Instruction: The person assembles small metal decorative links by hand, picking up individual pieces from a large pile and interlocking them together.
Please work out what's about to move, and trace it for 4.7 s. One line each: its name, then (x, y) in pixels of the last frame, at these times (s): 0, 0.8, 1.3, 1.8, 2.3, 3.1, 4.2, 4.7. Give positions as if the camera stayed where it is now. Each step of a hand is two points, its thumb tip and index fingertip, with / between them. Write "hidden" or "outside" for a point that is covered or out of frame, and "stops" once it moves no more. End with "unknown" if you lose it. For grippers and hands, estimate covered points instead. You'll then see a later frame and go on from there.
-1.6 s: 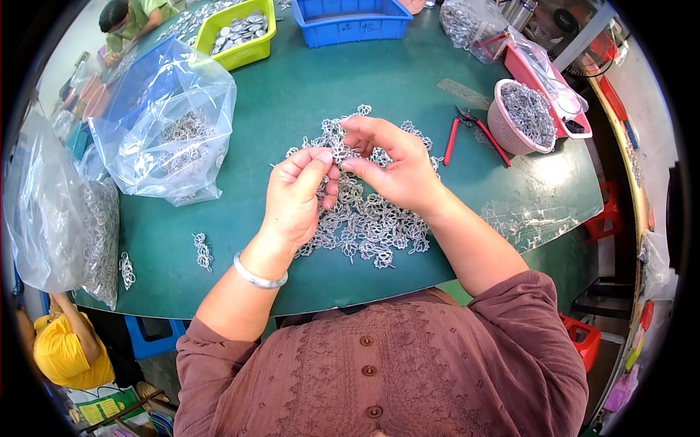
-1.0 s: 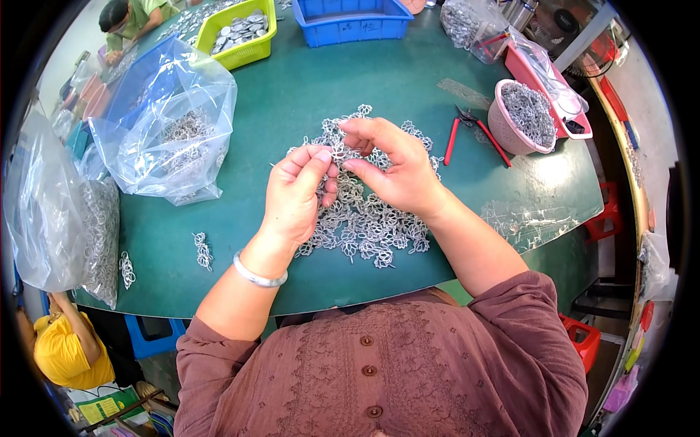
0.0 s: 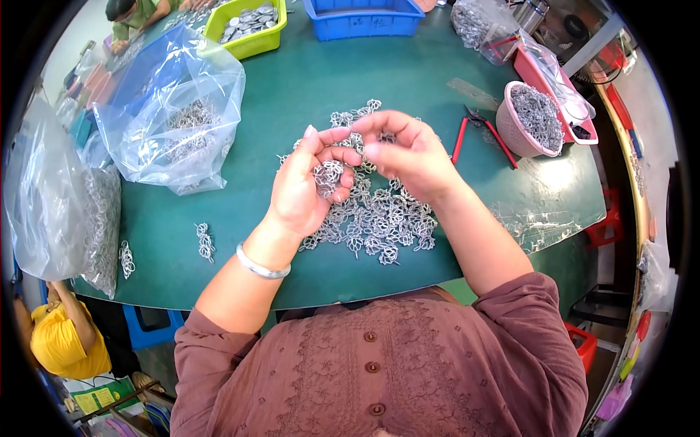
small bunch of silver metal links: (328, 176) (335, 180) (332, 185) (332, 180) (332, 181) (328, 176) (327, 170) (339, 167)
silver filigree metal link: (354, 142) (352, 148) (349, 148) (350, 147) (349, 149) (519, 76) hidden hidden
left hand: (309, 126)/(351, 133) (337, 141)/(353, 151) (335, 141)/(357, 155) (335, 139)/(352, 150) (335, 140)/(346, 158) (330, 149)/(350, 144) (307, 126)/(349, 135) (332, 142)/(347, 146)
right hand: (376, 143)/(361, 126) (354, 162)/(361, 141) (355, 163)/(357, 140) (357, 161)/(358, 137) (354, 164)/(356, 145) (516, 83)/(526, 78) (346, 183)/(339, 163) (366, 148)/(361, 150)

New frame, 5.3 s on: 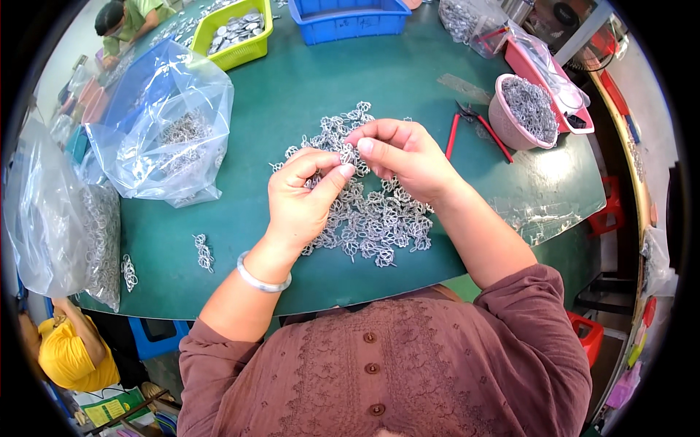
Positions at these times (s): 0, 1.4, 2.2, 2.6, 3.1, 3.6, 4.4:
left hand: (348, 172)/(344, 165) (339, 168)/(341, 164) (333, 160)/(342, 152) (333, 160)/(340, 154) (329, 157)/(338, 147) (334, 158)/(341, 150) (331, 153)/(344, 156)
right hand: (362, 145)/(350, 141) (354, 158)/(345, 146) (354, 163)/(347, 153) (354, 160)/(350, 150) (356, 155)/(351, 147) (357, 155)/(355, 148) (355, 163)/(351, 135)

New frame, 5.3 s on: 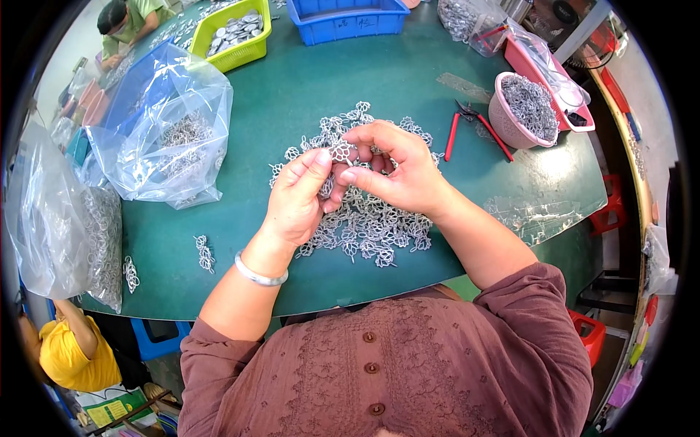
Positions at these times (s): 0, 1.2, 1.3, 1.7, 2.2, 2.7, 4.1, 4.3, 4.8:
small bunch of silver metal links: (337, 160) (333, 175) (333, 175) (342, 161) (338, 163) (338, 163) (328, 172) (328, 173) (339, 163)
left hand: (323, 149)/(349, 159) (322, 149)/(351, 146) (321, 149)/(350, 146) (330, 154)/(339, 158) (329, 155)/(338, 163) (328, 155)/(338, 162) (317, 163)/(336, 129) (317, 162)/(338, 130) (332, 161)/(344, 134)
right hand: (349, 175)/(347, 139) (351, 181)/(343, 160) (351, 179)/(343, 159) (352, 167)/(353, 148) (354, 162)/(346, 150) (350, 169)/(343, 151) (346, 179)/(333, 158) (348, 174)/(337, 158) (352, 165)/(346, 156)

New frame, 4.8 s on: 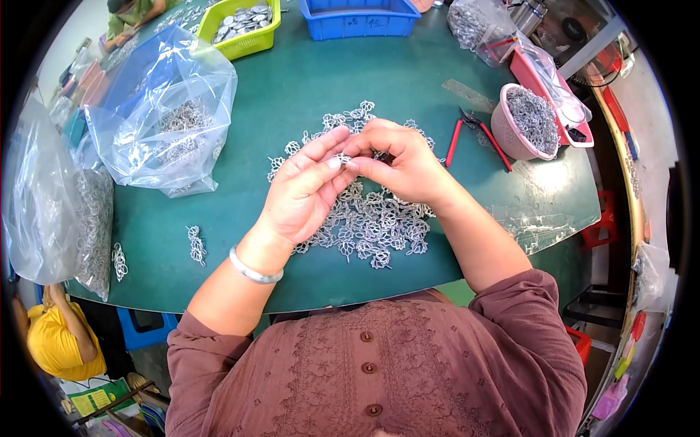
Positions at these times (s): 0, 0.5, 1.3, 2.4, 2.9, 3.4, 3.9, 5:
small bunch of silver metal links: (341, 161) (342, 159) (345, 151) (345, 153) (348, 154) (346, 151) (347, 152) (319, 179)
left hand: (336, 158)/(348, 132) (340, 157)/(343, 126) (345, 160)/(340, 133) (340, 154)/(353, 142) (339, 157)/(348, 162) (336, 156)/(346, 168) (339, 160)/(348, 170) (291, 132)/(344, 137)
right hand: (355, 164)/(350, 154) (357, 163)/(347, 149) (355, 162)/(350, 144) (355, 158)/(352, 148) (358, 148)/(356, 148) (360, 139)/(353, 147) (359, 138)/(345, 145) (340, 185)/(331, 165)

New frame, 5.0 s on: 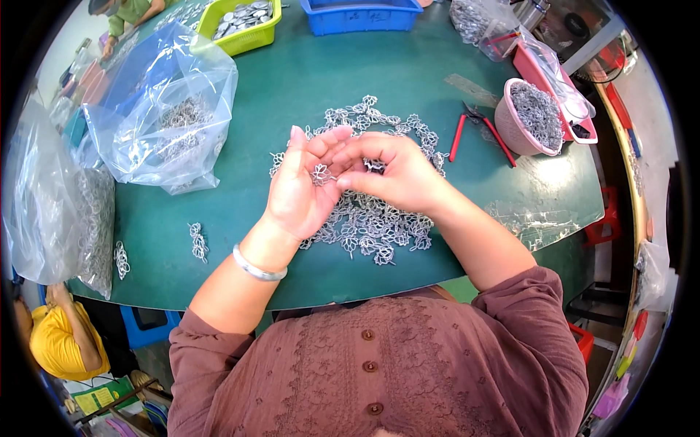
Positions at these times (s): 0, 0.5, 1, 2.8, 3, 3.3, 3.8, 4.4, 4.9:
small bunch of silver metal links: (322, 174) (333, 166) (344, 149) stops
left hand: (293, 127)/(346, 132) (297, 127)/(344, 122) (329, 150)/(341, 147) (327, 149)/(338, 152) (326, 149)/(338, 153) (328, 150)/(337, 152) (323, 148)/(332, 149) (334, 149)/(338, 140) (330, 148)/(337, 142)
right hand: (343, 180)/(333, 160) (340, 182)/(332, 158) (350, 162)/(341, 141) (353, 157)/(346, 142) (353, 156)/(345, 143) (353, 156)/(343, 145) (356, 152)/(343, 146) (360, 137)/(356, 160) (360, 135)/(359, 159)

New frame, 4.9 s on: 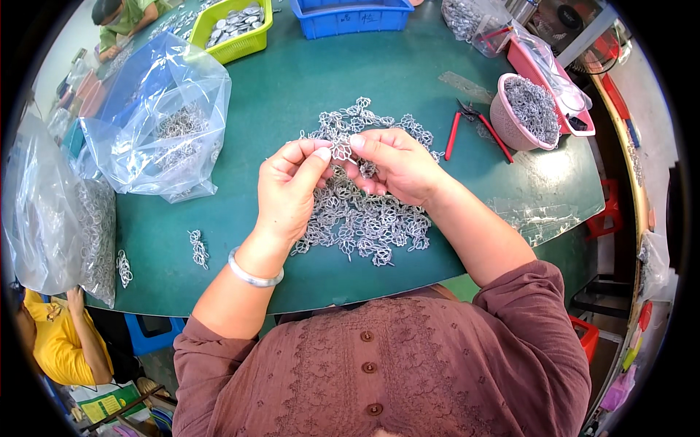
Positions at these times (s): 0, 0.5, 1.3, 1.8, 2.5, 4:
small bunch of silver metal links: (341, 151) (342, 151) (327, 143) (343, 146) (342, 155) hidden
left hand: (324, 152)/(330, 146) (324, 151)/(331, 144) (309, 138)/(313, 139) (324, 142)/(336, 150) (327, 163)/(345, 141) (137, 76)/(134, 66)
right hand: (353, 138)/(353, 162) (354, 137)/(349, 157) (346, 145)/(338, 146) (368, 148)/(362, 145) (399, 129)/(381, 140) (394, 144)/(387, 131)

